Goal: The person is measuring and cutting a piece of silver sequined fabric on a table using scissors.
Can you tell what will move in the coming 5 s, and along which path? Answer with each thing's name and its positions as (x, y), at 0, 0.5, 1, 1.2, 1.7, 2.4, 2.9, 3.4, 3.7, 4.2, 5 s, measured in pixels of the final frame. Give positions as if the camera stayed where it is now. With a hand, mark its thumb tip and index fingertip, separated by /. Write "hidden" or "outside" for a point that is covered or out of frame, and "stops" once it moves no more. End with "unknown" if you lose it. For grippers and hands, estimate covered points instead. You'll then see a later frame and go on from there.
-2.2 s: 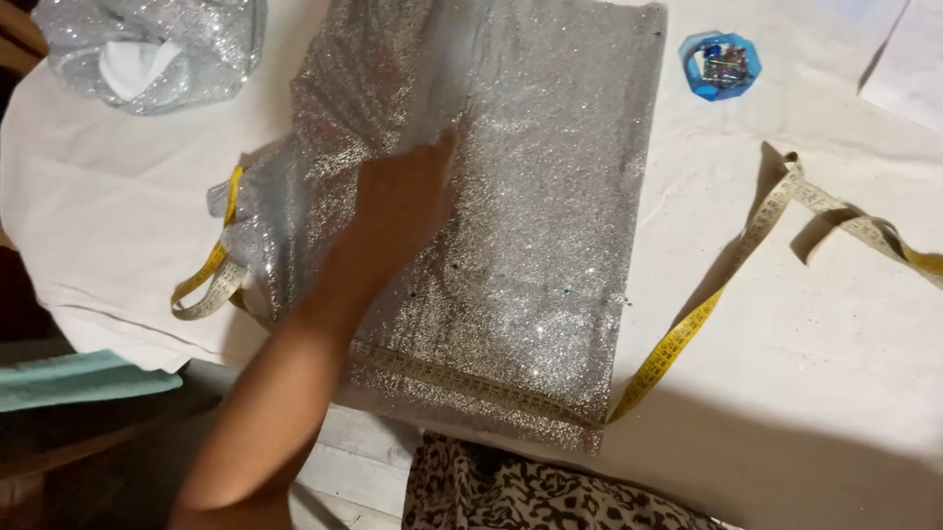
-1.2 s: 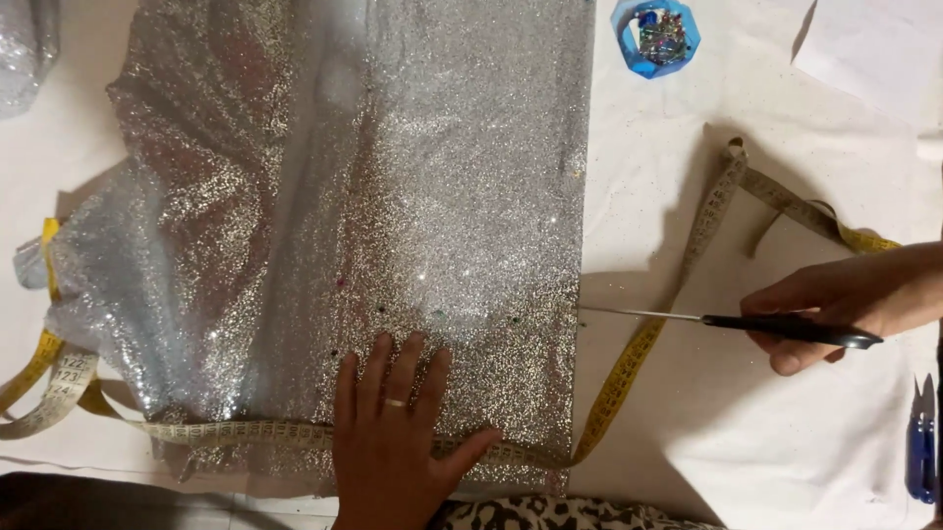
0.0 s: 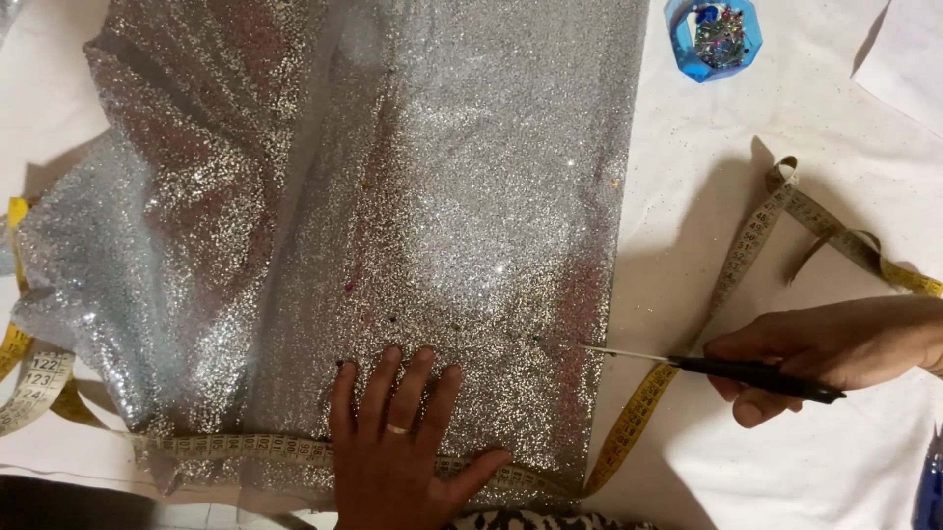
black-handled scissors: (707, 367) (738, 383) (711, 372) (710, 370) (701, 372) (700, 363) (695, 362) (699, 363) (685, 365) (688, 361) (672, 363)
right hand: (733, 422)/(751, 402) (774, 459)/(767, 416) (744, 440)/(739, 410) (741, 438)/(741, 408) (737, 443)/(732, 409) (729, 412)/(752, 395) (717, 417)/(748, 394) (717, 414)/(750, 392) (707, 428)/(729, 396) (711, 413)/(727, 399) (685, 419)/(714, 394)

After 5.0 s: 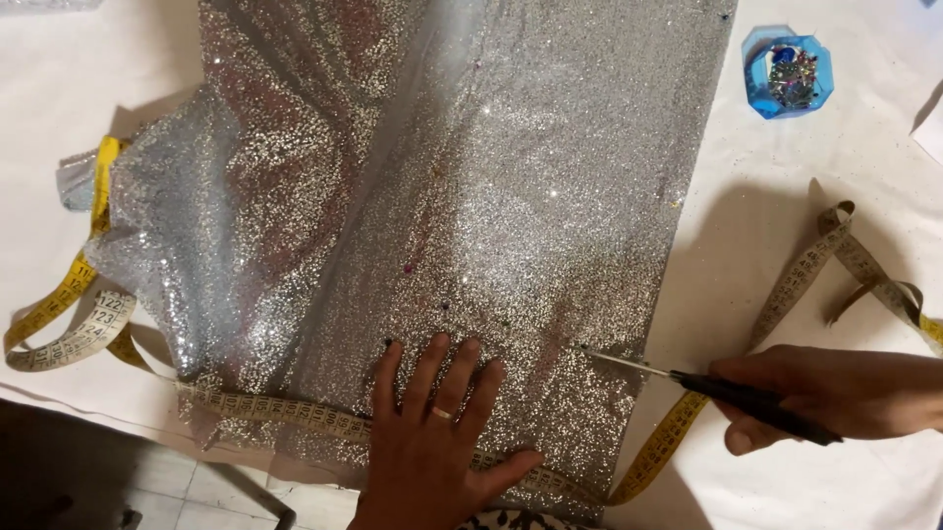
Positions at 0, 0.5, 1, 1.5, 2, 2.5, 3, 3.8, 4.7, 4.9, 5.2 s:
black-handled scissors: (709, 386) (687, 380) (670, 379) (649, 375) (629, 366) (614, 361) (596, 356) (568, 349) stops
left hand: (545, 456)/(496, 363) (544, 456)/(492, 365) (543, 455)/(486, 366) (543, 460)/(480, 366) (542, 458)/(478, 366) (538, 464)/(477, 364) (537, 464)/(475, 363) (532, 466)/(470, 369) stops
right hand: (718, 442)/(748, 422) (696, 427)/(735, 419) (676, 425)/(701, 414) (656, 420)/(674, 415) (635, 419)/(646, 406) (613, 413)/(636, 398) (597, 406)/(627, 393) (568, 399)/(596, 392) (565, 397)/(597, 378) stops

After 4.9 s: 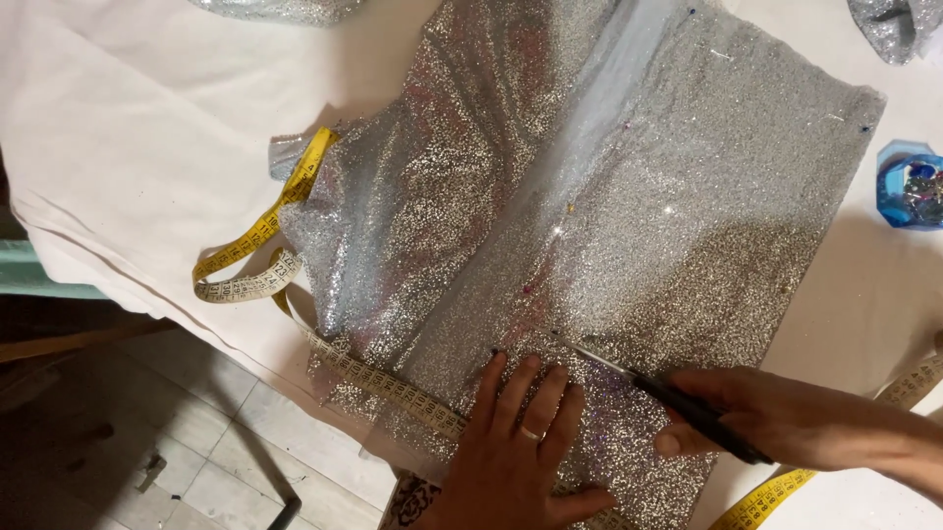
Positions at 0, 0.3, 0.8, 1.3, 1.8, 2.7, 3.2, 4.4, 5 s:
black-handled scissors: (662, 393) (663, 392) (662, 391) (645, 385) (630, 380) (609, 372) (610, 378) (764, 432) (764, 432)
left hand: (626, 497)/(581, 392) (623, 496)/(581, 393) (621, 499)/(578, 394) (619, 498)/(578, 393) (619, 497)/(578, 394) (619, 496)/(577, 393) (615, 502)/(575, 395) (621, 459)/(572, 351) (612, 444)/(566, 343)
right hand: (657, 442)/(688, 433) (661, 440)/(693, 436) (661, 435)/(695, 435) (645, 429)/(672, 436) (626, 422)/(652, 430) (614, 411)/(641, 419) (616, 431)/(644, 424) (529, 309)/(528, 309) (542, 314)/(533, 315)

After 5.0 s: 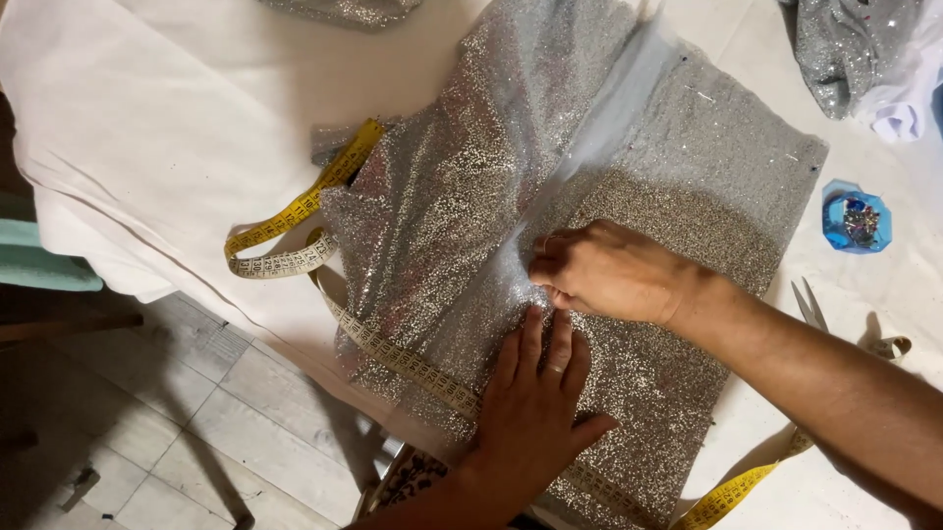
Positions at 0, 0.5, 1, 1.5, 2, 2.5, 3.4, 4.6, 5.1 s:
right hand: (559, 305)/(553, 304) (560, 300)/(557, 301) (564, 298)/(559, 297) (570, 280)/(562, 290) (576, 275)/(567, 277) (576, 276)/(570, 279) (573, 282)/(571, 290) (565, 283)/(562, 291) (562, 281)/(561, 286)

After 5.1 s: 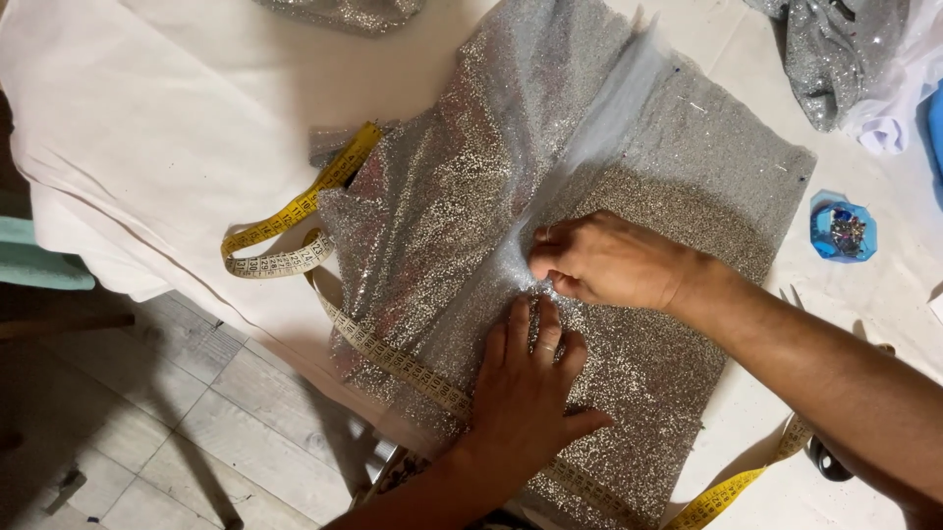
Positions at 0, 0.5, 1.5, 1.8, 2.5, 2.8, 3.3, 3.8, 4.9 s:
left hand: (615, 421)/(571, 335) (613, 416)/(573, 337) (652, 362)/(602, 276) (645, 355)/(598, 272) (645, 344)/(605, 259) stops
right hand: (558, 283)/(556, 288) (553, 275)/(548, 287) (588, 245)/(582, 238) (582, 240)/(589, 238) (592, 228)/(592, 229) (596, 224)/(584, 222) (590, 227)/(580, 227) (603, 222)/(594, 221) (589, 230)/(577, 231)

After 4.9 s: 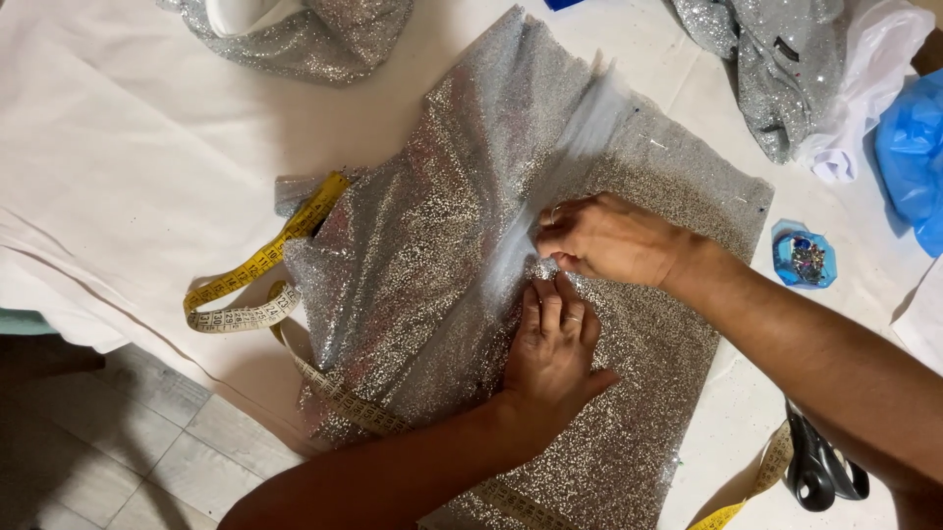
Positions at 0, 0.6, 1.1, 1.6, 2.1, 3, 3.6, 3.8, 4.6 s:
left hand: (621, 376)/(580, 294) (622, 376)/(578, 294) (621, 377)/(578, 293) (620, 376)/(575, 292) (632, 380)/(581, 306) (664, 311)/(616, 252) stops
right hand: (560, 268)/(548, 270) (566, 259)/(566, 269) (575, 257)/(563, 275) (577, 246)/(551, 249) (631, 228)/(610, 215) (603, 208)/(607, 204) (613, 203)/(617, 203) (610, 194)/(624, 199) (612, 199)/(630, 204)

